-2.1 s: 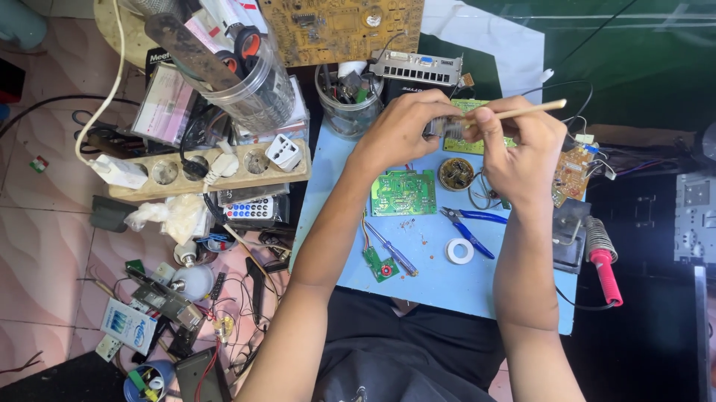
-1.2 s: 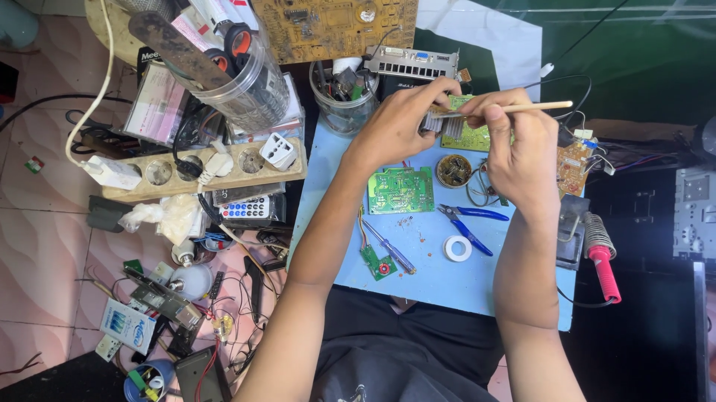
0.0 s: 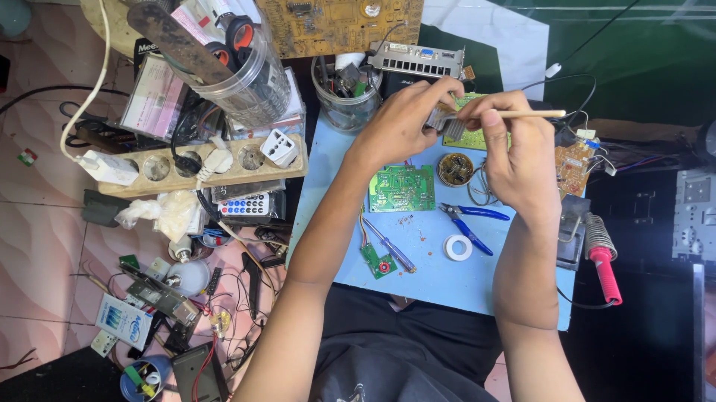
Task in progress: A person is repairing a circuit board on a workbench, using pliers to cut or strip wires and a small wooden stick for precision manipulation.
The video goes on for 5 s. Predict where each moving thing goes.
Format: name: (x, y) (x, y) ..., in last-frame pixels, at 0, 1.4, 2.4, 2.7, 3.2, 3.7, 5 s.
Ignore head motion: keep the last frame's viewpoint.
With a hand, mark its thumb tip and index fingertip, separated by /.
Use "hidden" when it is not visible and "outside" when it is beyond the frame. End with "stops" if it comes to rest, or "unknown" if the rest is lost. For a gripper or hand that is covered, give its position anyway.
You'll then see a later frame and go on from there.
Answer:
wooden-handled paintbrush: (499, 114) (501, 108) (515, 94) (517, 85) (506, 92) (495, 95) (498, 96)
right hand: (492, 104)/(477, 115) (496, 98)/(471, 118) (487, 90)/(499, 74) (490, 82)/(510, 60) (478, 95)/(489, 80) (471, 95)/(476, 94) (482, 88)/(484, 85)

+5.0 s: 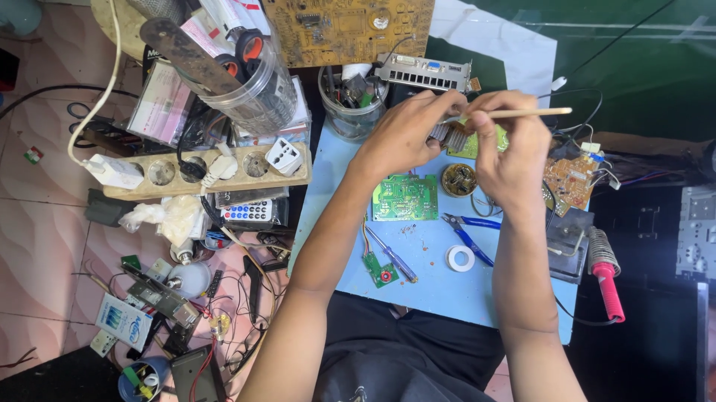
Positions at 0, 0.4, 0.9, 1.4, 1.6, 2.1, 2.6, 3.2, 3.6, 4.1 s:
wooden-handled paintbrush: (503, 114) (489, 117) (492, 117) (496, 115) (501, 114) (512, 109) (505, 108) (494, 111) (502, 111) (513, 110)
right hand: (488, 106)/(489, 102) (474, 112)/(476, 107) (472, 112)/(473, 110) (479, 109)/(484, 104) (479, 108)/(485, 103) (484, 103)/(492, 101) (484, 107)/(485, 97) (472, 110)/(472, 103) (484, 108)/(483, 99) (494, 103)/(490, 95)

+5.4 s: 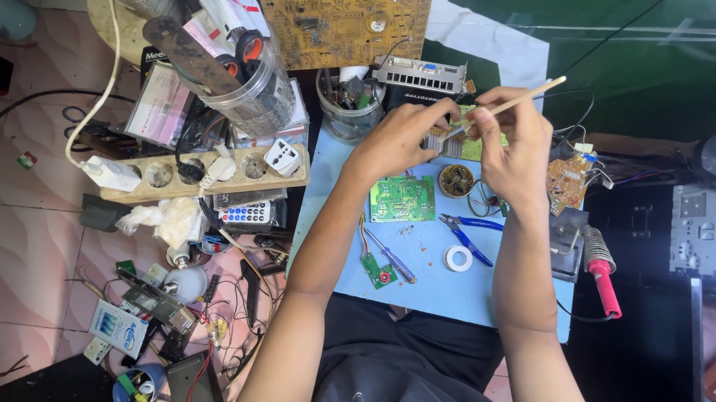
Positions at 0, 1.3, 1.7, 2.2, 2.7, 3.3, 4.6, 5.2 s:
wooden-handled paintbrush: (500, 109) (504, 112) (504, 115) (518, 105) (535, 106) (521, 118) (520, 121) (509, 121)
left hand: (432, 158)/(458, 115) (434, 152)/(460, 113) (438, 159)/(465, 119) (439, 155)/(466, 117) (447, 157)/(468, 119) (435, 151)/(464, 110) (426, 144)/(457, 110) (430, 146)/(462, 110)
right hand: (484, 106)/(479, 98) (484, 112)/(479, 107) (481, 114)/(477, 112) (497, 102)/(489, 99) (509, 101)/(514, 102) (489, 106)/(503, 111) (492, 109)/(494, 119) (477, 113)/(489, 125)

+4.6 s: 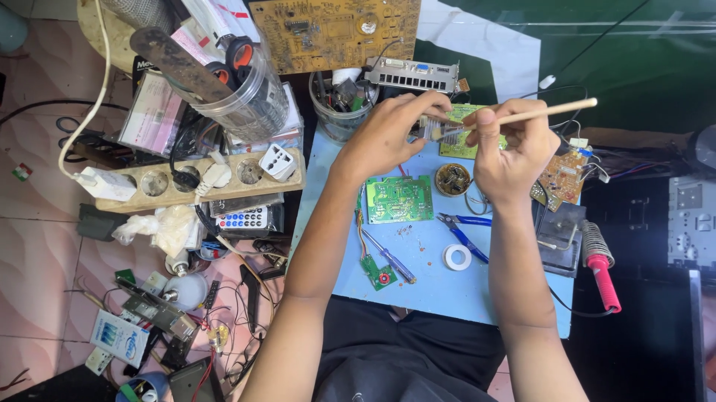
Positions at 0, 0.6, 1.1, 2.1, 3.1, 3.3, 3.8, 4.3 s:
wooden-handled paintbrush: (515, 118) (504, 119) (536, 105) (543, 105) (521, 101) (523, 102) stops
left hand: (422, 144)/(452, 108) (426, 145)/(457, 109) (440, 143)/(461, 102) (430, 145)/(456, 104) stops
right hand: (486, 107)/(489, 117) (472, 112)/(484, 123) (512, 91)/(512, 101) (528, 90)/(519, 94) (513, 88)/(501, 89) (516, 89)/(502, 89) (515, 92)/(500, 95) (517, 94)/(503, 94)

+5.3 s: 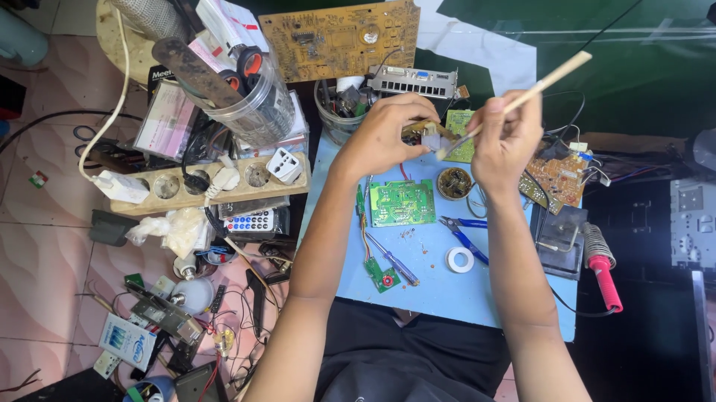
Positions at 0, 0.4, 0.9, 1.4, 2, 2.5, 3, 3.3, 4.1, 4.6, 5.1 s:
wooden-handled paintbrush: (512, 106) (520, 104) (544, 99) (506, 116) (493, 113) (493, 112) (534, 105) (514, 115) (515, 99) (520, 98) (505, 100)
right hand: (500, 97)/(490, 99) (510, 95)/(498, 97) (539, 87)/(522, 89) (487, 104)/(486, 113) (474, 101)/(472, 113) (471, 100)/(474, 112) (511, 93)/(506, 103) (490, 104)/(492, 115) (493, 91)/(494, 101) (508, 83)/(504, 96) (486, 93)/(489, 103)

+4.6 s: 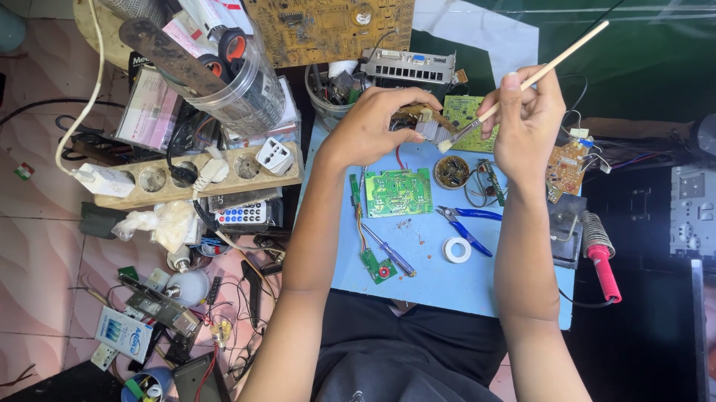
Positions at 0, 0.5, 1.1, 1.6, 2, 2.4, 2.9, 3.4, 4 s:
wooden-handled paintbrush: (524, 86) (507, 88) (505, 93) (497, 92) (498, 90) (487, 97) (519, 86) (498, 92) (486, 99)
left hand: (423, 138)/(437, 107) (427, 141)/(442, 99) (428, 138)/(441, 96) (417, 132)/(432, 95) (421, 137)/(431, 97) (419, 124)/(435, 90) (421, 133)/(435, 97) (423, 133)/(436, 97) (421, 126)/(435, 90)
right hand: (511, 71)/(506, 84) (488, 81)/(490, 92) (482, 86)/(484, 100) (473, 88)/(474, 99) (474, 83)/(480, 89) (465, 95)/(465, 102) (497, 74)/(496, 84) (481, 82)/(481, 92) (464, 98)/(466, 108)

